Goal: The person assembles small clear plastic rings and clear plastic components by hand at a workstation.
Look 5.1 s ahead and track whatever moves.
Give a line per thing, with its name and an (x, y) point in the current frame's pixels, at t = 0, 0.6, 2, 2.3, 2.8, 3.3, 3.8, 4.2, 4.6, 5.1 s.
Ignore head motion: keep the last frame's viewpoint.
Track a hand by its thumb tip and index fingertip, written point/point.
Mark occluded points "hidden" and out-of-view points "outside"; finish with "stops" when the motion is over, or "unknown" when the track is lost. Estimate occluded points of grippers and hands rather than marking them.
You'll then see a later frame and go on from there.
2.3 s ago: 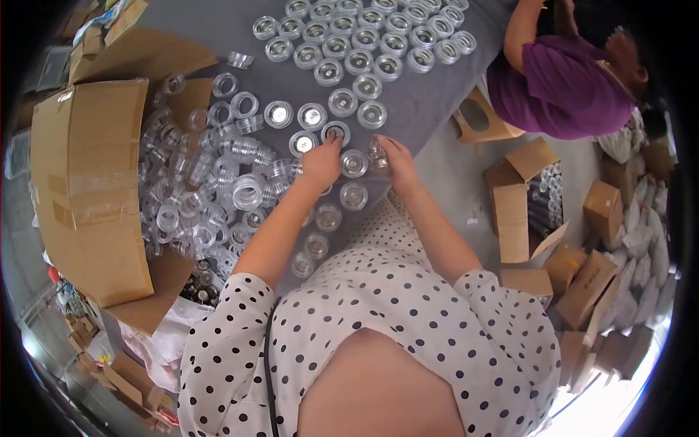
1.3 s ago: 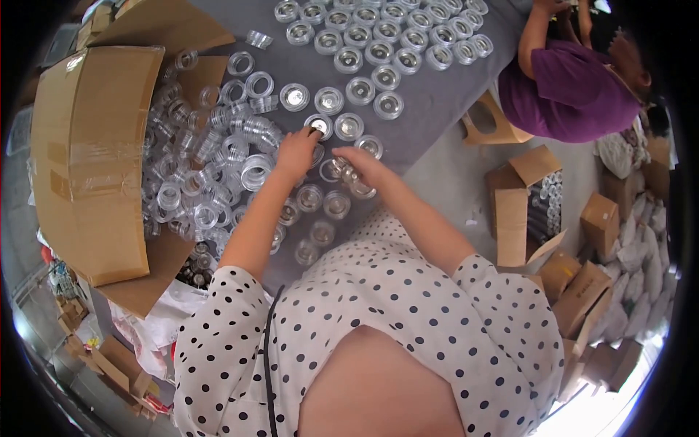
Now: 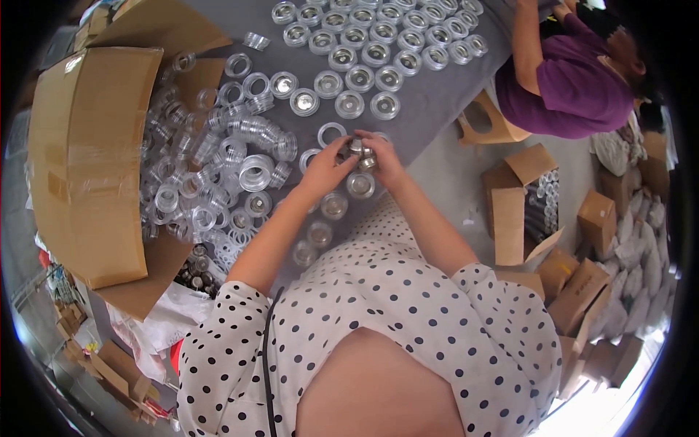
bunch of small metal inserts: (363, 155) (361, 162) (367, 150) (375, 158) (374, 161) (374, 163) (374, 160) (367, 168) (366, 172) (352, 172)
left hand: (355, 160)/(350, 144) (331, 146)/(324, 129) (330, 156)/(331, 145) (318, 166)/(322, 151) (335, 157)/(334, 143) (338, 154)/(336, 134) (326, 168)/(317, 148) (318, 166)/(311, 151) (304, 149)/(300, 135) (337, 181)/(336, 172)
right hand: (366, 137)/(355, 130) (366, 142)/(352, 147) (375, 133)/(360, 135) (382, 140)/(369, 141) (382, 143)/(369, 144) (381, 145)/(368, 145) (382, 143)/(369, 144) (374, 149)/(361, 150) (372, 152)/(360, 153) (359, 152)/(348, 153)

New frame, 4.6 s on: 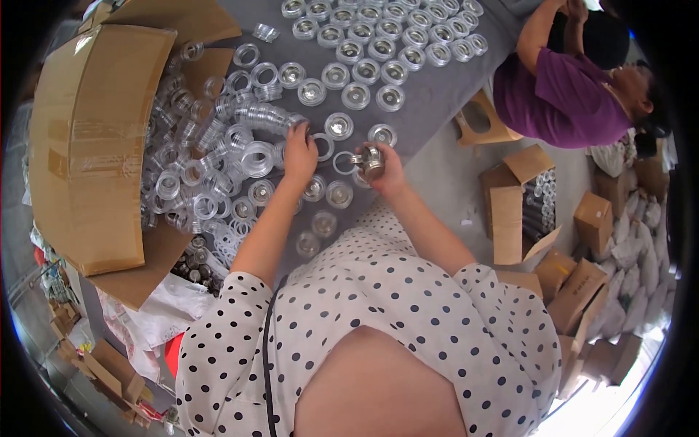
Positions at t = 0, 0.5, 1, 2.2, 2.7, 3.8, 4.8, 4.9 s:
bunch of small metal inserts: (370, 163) (357, 162) (359, 161) (366, 154) (367, 201) (356, 149) (344, 171) (350, 171)
clear plastic ring: (321, 146) (321, 146) (321, 146) (319, 135) (311, 120) stops
clear plastic ring: hidden (319, 112) (319, 112) (319, 112) (314, 117) (314, 149) (316, 160) (318, 160)
left hand: (309, 139)/(306, 125) (343, 171)/(342, 162) (304, 148)/(300, 142) (319, 166)/(322, 149) (312, 118)/(304, 101) (323, 169)/(315, 161) (336, 169)/(333, 167) (327, 172)/(324, 168)
right hand: (377, 143)/(365, 145) (364, 143)/(353, 145) (364, 143)/(354, 144) (369, 138)/(358, 140) (363, 185)/(352, 192) (356, 130)/(343, 131) (341, 157)/(331, 156) (348, 153)/(338, 154)

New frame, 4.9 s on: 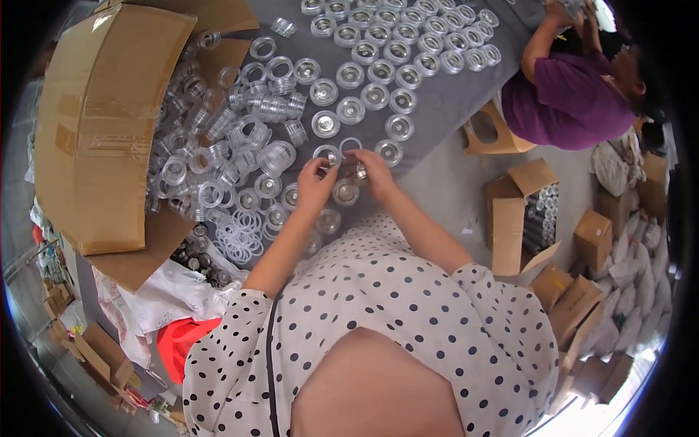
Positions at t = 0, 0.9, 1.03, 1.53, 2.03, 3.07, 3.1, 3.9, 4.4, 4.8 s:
bunch of small metal inserts: (357, 169) (360, 167) (363, 173) (359, 150) (379, 176) (386, 186) (386, 186) (389, 154) (400, 133) (408, 116)
clear plastic ring: (351, 110) (351, 110) (351, 110) (351, 110) (351, 110) (351, 110) (351, 110) (351, 110) (362, 61) (378, 22)
clear plastic ring: (325, 123) (325, 123) (325, 123) (325, 123) (325, 123) (325, 123) (325, 123) (325, 81) (328, 72) (317, 63)
clear plastic ring: (327, 156) (326, 158) (326, 159) (327, 134) (327, 134) (327, 134) (327, 134) (333, 125) (340, 128) (359, 87)
clear plastic ring: (295, 132) (295, 132) (295, 132) (292, 129) (351, 161) (354, 160) (354, 161) (373, 132) stops
clear ring with metal center: (389, 152) (389, 152) (389, 152) (389, 152) (389, 152) (389, 152) (389, 152) (389, 152) (435, 68) (444, 19)
left hand: (335, 169)/(332, 165) (329, 181)/(328, 164) (324, 164)/(317, 148) (292, 132)/(283, 121) (346, 159)/(342, 151) (352, 186)/(355, 168) (353, 185)/(355, 168) (344, 143)/(305, 108) (350, 145)/(325, 96) (368, 102)/(342, 58)
right hand: (357, 151)/(347, 152) (360, 146)/(350, 150) (359, 153)/(349, 156) (358, 134)/(350, 136) (381, 156)/(369, 156) (387, 162)/(376, 165) (388, 161)/(377, 164) (391, 134)/(403, 127) (400, 143)/(433, 133) (408, 97)/(440, 100)

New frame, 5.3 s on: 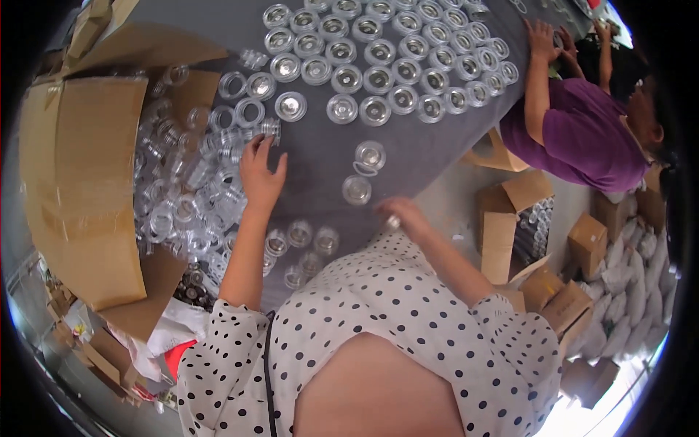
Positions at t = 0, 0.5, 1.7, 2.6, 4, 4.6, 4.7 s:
bunch of small metal inserts: (392, 222) (375, 190) hidden hidden hidden hidden hidden
clear plastic ring: hidden (302, 143) (340, 158) stops
clear plastic ring: hidden hidden hidden (324, 175) (332, 198) stops
stack of clear plastic rings: hidden hidden (253, 204) (253, 204) (253, 204) (261, 200) (274, 195)
left hand: (284, 158)/(270, 135) (299, 146)/(291, 123) (300, 151)/(289, 133) (311, 174)/(308, 148) (304, 181)/(279, 158) (269, 205)/(245, 189) (274, 197)/(256, 184)
right hand: (387, 207)/(378, 201) (372, 171)/(369, 159) (361, 190)/(358, 179) (357, 192)/(355, 180) (362, 199)/(360, 186) stops

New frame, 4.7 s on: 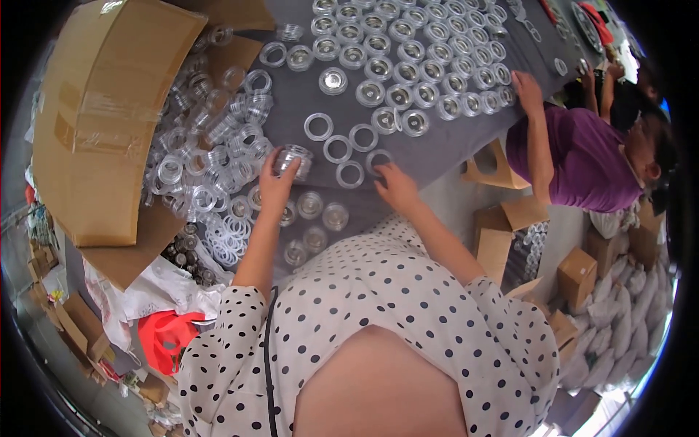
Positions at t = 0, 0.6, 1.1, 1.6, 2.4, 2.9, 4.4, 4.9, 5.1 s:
bunch of small metal inserts: hidden (364, 180) (400, 167) (428, 156) hidden hidden (345, 218) stops
stack of clear plastic rings: (293, 163) (347, 145) (325, 129) (295, 112) stops
clear plastic ring: hidden hidden (368, 160) (413, 151) (417, 164) (402, 157) stops
clear plastic ring: hidden hidden hidden hidden (285, 164) (308, 180) (321, 180) stops
left hand: (294, 161)/(278, 147) (341, 144)/(333, 132) (319, 129)/(322, 126) (301, 132)/(287, 114) (289, 178)/(281, 169) (302, 175)/(287, 159) (336, 227)/(336, 200) (286, 185)/(287, 173) (292, 190)/(298, 177)
right hand: (377, 183)/(376, 169) (358, 157)/(354, 149) (377, 158)/(375, 154) (423, 156)/(430, 149) (417, 169)/(427, 159) (394, 181)/(399, 161) (336, 194)/(328, 199) (340, 193)/(337, 192) (343, 194)/(339, 195)

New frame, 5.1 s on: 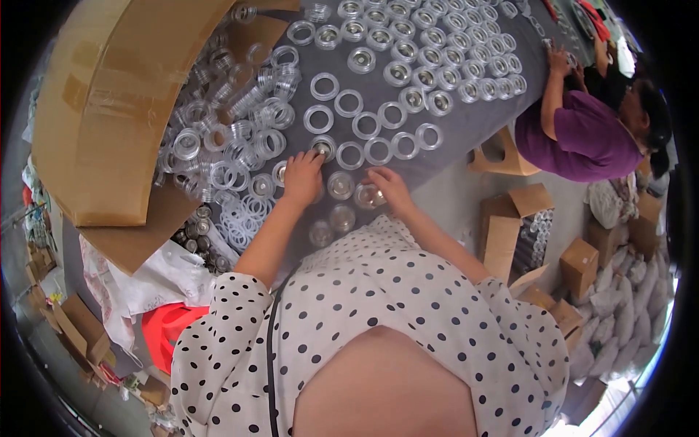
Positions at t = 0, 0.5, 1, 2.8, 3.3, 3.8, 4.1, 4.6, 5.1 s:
bunch of small metal inserts: (372, 194) (377, 180) hidden hidden hidden hidden hidden hidden hidden
clear plastic ring: (349, 155) (349, 155) (351, 154) (336, 160) (328, 136) (350, 157) stops
left hand: (317, 170)/(323, 156) (318, 177)/(324, 154) (343, 154)/(339, 144) (341, 174)/(336, 167) (295, 149)/(294, 146) (328, 146)/(329, 135) (326, 152)/(327, 133) (369, 100)/(361, 61) (402, 83)/(398, 41)
right hand: (371, 172)/(365, 174) (374, 153)/(365, 155) (378, 132)/(362, 137) (346, 147)/(331, 159) (328, 145)/(337, 118) (359, 155)/(361, 126) (391, 142)/(397, 117) (449, 118)/(481, 100) (444, 114)/(477, 93)

